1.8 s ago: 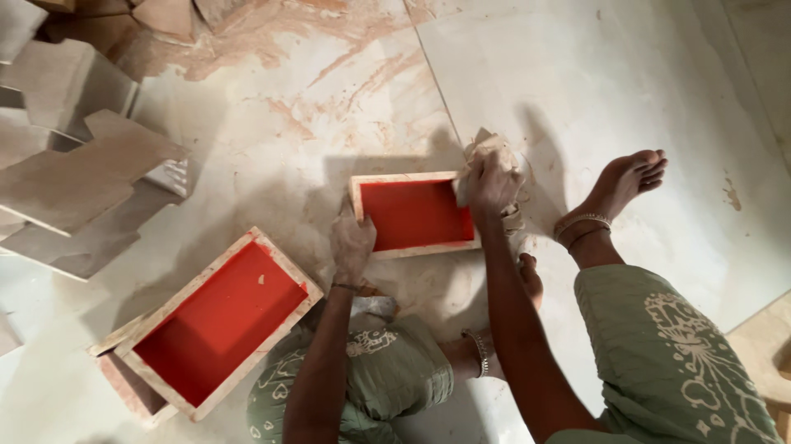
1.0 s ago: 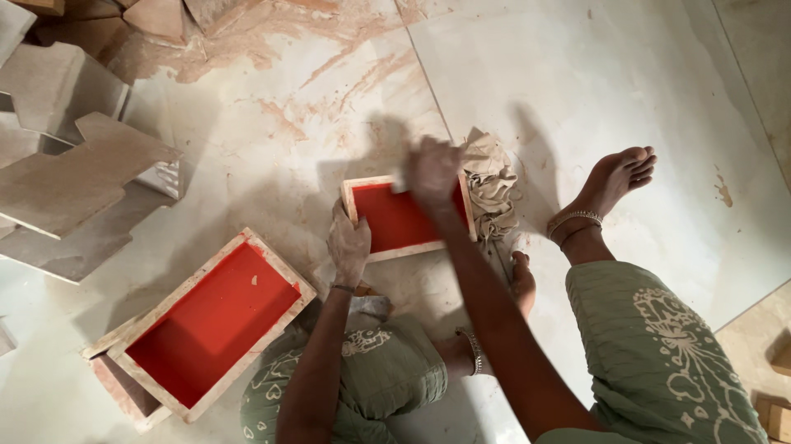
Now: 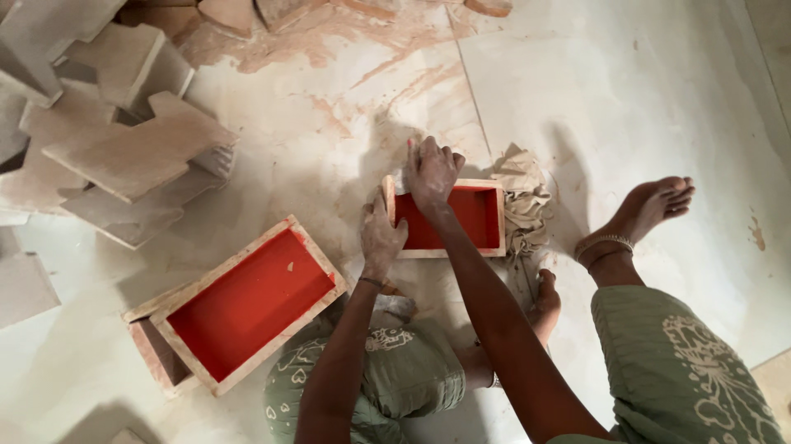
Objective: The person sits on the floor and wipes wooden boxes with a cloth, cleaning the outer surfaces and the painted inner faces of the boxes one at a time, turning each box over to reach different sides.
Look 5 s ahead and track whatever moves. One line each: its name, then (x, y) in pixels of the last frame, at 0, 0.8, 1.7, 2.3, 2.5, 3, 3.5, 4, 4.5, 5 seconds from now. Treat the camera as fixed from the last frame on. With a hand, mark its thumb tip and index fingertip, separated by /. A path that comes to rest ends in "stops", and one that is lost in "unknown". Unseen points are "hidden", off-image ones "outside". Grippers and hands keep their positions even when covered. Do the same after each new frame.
small wooden box with red interior: (445, 218) (452, 231) (459, 243) (457, 238) (459, 242) (461, 238) (444, 233) (453, 230) (445, 194) (444, 184)
beige cloth: (523, 197) (523, 197) (523, 197) (523, 197) (523, 197) (533, 190) (450, 181) (433, 217) (429, 161) (443, 167)
gray sandpaper piece: (401, 192) (388, 205) (414, 302) (404, 189) (401, 154) stops
left hand: (407, 219)/(378, 182) (353, 192)/(382, 186) (386, 198)/(397, 190) (363, 186)/(394, 181) (426, 216)/(401, 195) (422, 209)/(396, 192) (406, 201)/(388, 193) (402, 204)/(393, 195) (415, 201)/(381, 185) (421, 206)/(399, 195)
right hand: (410, 142)/(422, 153) (385, 169)/(400, 173) (418, 267)/(437, 282) (436, 158)/(440, 171) (463, 154)/(474, 148) (544, 195)/(575, 186) (422, 219)/(420, 210) (427, 262)/(421, 257) (457, 202)/(457, 173) (425, 222)/(428, 214)

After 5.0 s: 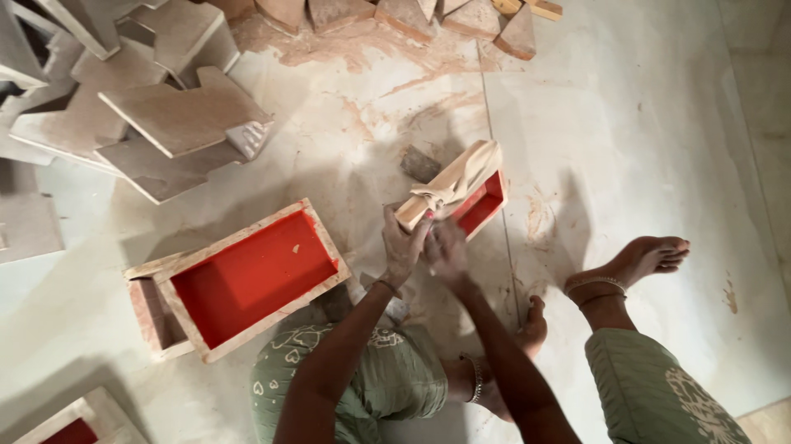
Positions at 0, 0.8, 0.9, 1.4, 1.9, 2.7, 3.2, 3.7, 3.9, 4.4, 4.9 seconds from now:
small wooden box with red interior: (454, 199) (453, 201) (448, 203) (438, 208) (444, 207) (457, 212) (443, 213) (459, 212) (465, 209) (486, 213) (473, 216)
beige cloth: (455, 183) (473, 203) (465, 205) (439, 214) (447, 215) (430, 247) (440, 190) (446, 183) (452, 182) (544, 175) (471, 216)
left hand: (429, 216)/(409, 202) (433, 216)/(409, 199) (429, 215)/(406, 200) (411, 202)/(395, 189) (415, 213)/(396, 181) (416, 218)/(407, 204) (392, 212)/(394, 204) (420, 220)/(396, 204) (440, 234)/(412, 202) (452, 241)/(435, 207) (424, 235)/(426, 204)
right hand: (428, 233)/(431, 227) (458, 220)/(462, 216) (441, 224)/(448, 217) (456, 220)/(458, 203) (456, 226)/(467, 209) (417, 262)/(427, 245) (400, 223)/(412, 197) (420, 209)/(433, 191) (435, 193)/(450, 181) (512, 183)/(529, 161) (437, 220)/(458, 206)

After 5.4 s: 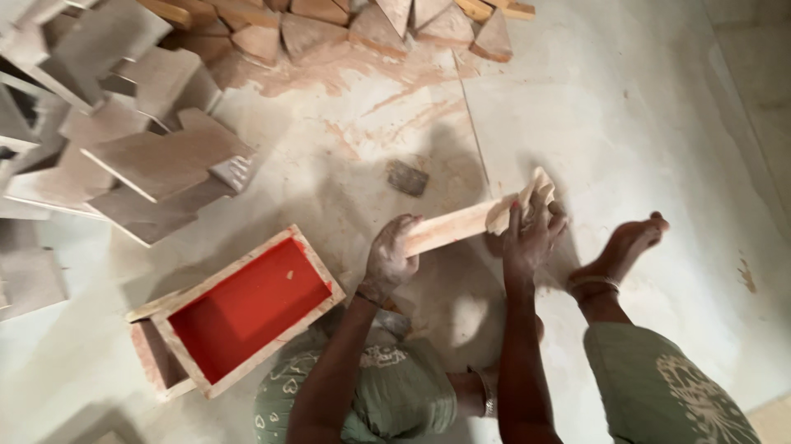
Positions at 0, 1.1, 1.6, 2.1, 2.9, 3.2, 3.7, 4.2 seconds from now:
small wooden box with red interior: (460, 226) (449, 213) (442, 233) (423, 215) (440, 226) (436, 225) (438, 222) (465, 221)
beige cloth: (524, 201) (463, 268) (432, 235) (489, 255) (388, 228) (474, 226) (433, 216) (435, 221)
left hand: (412, 242)/(416, 219) (403, 220)/(376, 196) (399, 246)/(401, 216) (382, 221)/(389, 206) (406, 228)/(419, 241) (399, 212)/(419, 228) (397, 224)/(400, 220) (424, 231)/(430, 234)
right hand: (507, 205)/(531, 190) (452, 280)/(466, 273) (422, 257)/(431, 236) (476, 256)/(498, 237) (414, 242)/(409, 220) (483, 219)/(490, 196) (443, 212)/(451, 186) (442, 209)/(447, 184)

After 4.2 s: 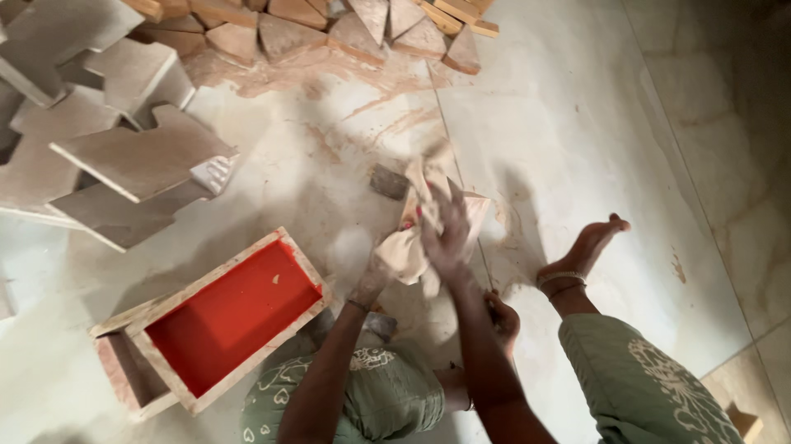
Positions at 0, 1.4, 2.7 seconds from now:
small wooden box with red interior: (445, 222) (421, 235) (381, 212)
beige cloth: (420, 222) (383, 174) (539, 299)
left hand: (406, 232)/(411, 235) (385, 212)/(403, 195) (359, 208)/(370, 195)
right hand: (426, 210)/(432, 187) (407, 208)/(395, 186) (586, 317)/(581, 287)

